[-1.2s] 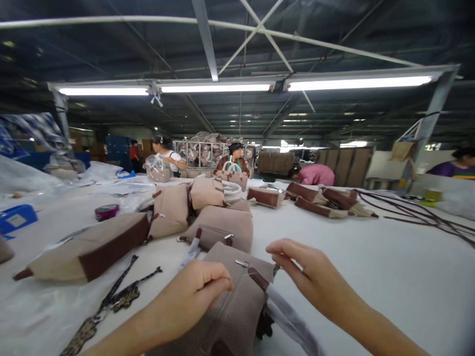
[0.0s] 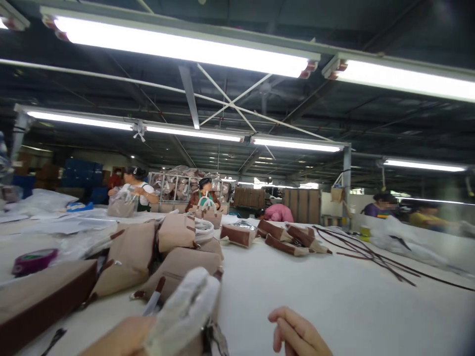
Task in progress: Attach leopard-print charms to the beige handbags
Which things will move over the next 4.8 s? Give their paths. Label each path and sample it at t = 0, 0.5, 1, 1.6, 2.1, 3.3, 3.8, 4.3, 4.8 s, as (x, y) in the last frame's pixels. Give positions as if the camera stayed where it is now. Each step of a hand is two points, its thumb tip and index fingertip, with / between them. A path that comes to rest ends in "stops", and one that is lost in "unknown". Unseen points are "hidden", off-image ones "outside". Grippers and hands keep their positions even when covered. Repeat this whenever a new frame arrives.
leopard-print bear charm: hidden hidden (169, 351) (166, 341) outside outside outside stops
thin clear plastic loop fastener: hidden hidden hidden hidden (178, 326) (181, 332) (177, 336) (164, 334) (149, 335)
right hand: (272, 314)/(267, 327) (212, 325)/(210, 343) (187, 322)/(185, 347) (182, 318)/(182, 346) (192, 322)/(188, 337) unknown

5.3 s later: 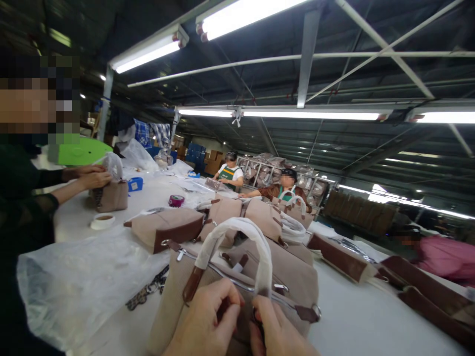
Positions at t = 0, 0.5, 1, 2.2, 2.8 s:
leopard-print bear charm: (258, 346) (260, 347) (262, 347) outside outside
thin clear plastic loop fastener: (248, 309) (252, 302) (259, 308) (263, 322) (257, 329)
left hand: (238, 307)/(236, 320) (254, 303)/(240, 298) (243, 313)/(248, 309) (249, 321)/(257, 343) (257, 337)/(257, 346)

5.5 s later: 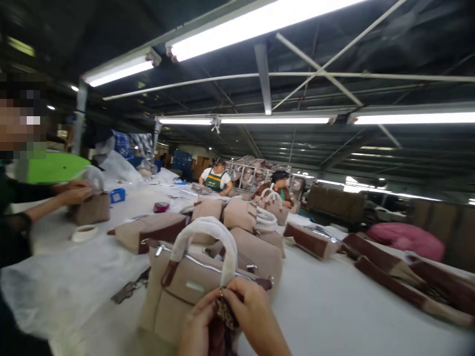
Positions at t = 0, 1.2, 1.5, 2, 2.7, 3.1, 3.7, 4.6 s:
beige handbag with wrapped handles: (200, 302) (200, 302) (200, 302) (200, 302) (200, 302) (200, 302) (190, 290) (189, 284)
leopard-print bear charm: (226, 312) hidden hidden hidden (212, 317) (216, 307) (216, 307) hidden
thin clear plastic loop fastener: hidden hidden hidden hidden hidden (214, 274) (234, 273) (232, 276)

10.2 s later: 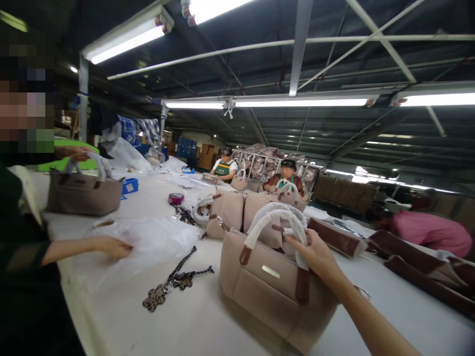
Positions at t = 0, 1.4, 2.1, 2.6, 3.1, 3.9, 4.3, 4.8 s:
beige handbag with wrapped handles: (276, 292) (292, 282) (292, 282) (292, 282) (292, 282) (278, 284) (278, 289) (277, 289)
leopard-print bear charm: (155, 297) (248, 320) (266, 327) (268, 327) (278, 327) (294, 306) (296, 309) (300, 303)
right hand: (289, 236)/(296, 233) (280, 308)/(262, 295) (285, 303)/(278, 312) (275, 314)/(273, 299) (285, 321)/(284, 322) (304, 294)/(309, 303) (306, 284)/(310, 297) (310, 281)/(314, 293)

